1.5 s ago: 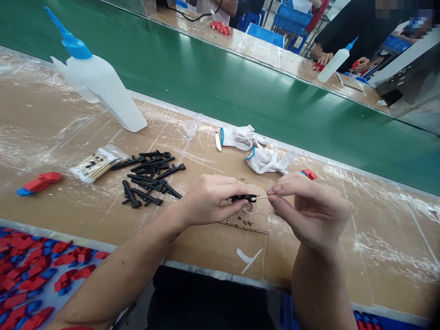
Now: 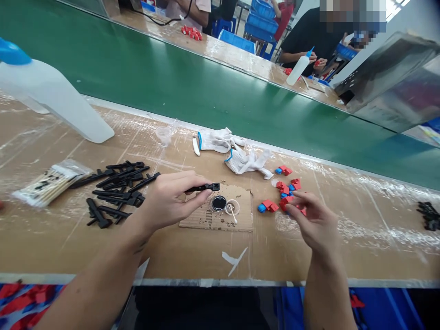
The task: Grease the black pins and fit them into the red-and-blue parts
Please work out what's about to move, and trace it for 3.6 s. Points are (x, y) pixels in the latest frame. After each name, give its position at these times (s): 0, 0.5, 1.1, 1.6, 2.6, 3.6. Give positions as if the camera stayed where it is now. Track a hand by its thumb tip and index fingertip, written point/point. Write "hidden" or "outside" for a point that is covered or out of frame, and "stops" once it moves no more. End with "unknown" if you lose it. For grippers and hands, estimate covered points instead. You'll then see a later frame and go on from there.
black plastic pin: (205, 188) (213, 195) (229, 215) (230, 220) (231, 227) (224, 225)
red-and-blue plastic part: (268, 206) (271, 207) (253, 205) (242, 211) (238, 225) (230, 230)
left hand: (211, 191)/(215, 186) (218, 196)/(222, 194) (235, 228)/(225, 214) (237, 236)/(220, 216) (235, 246)/(222, 222) (224, 228)/(226, 218)
right hand: (287, 206)/(287, 194) (270, 209)/(261, 202) (243, 230)/(256, 188) (240, 241)/(247, 196) (235, 241)/(238, 208) (230, 249)/(238, 199)

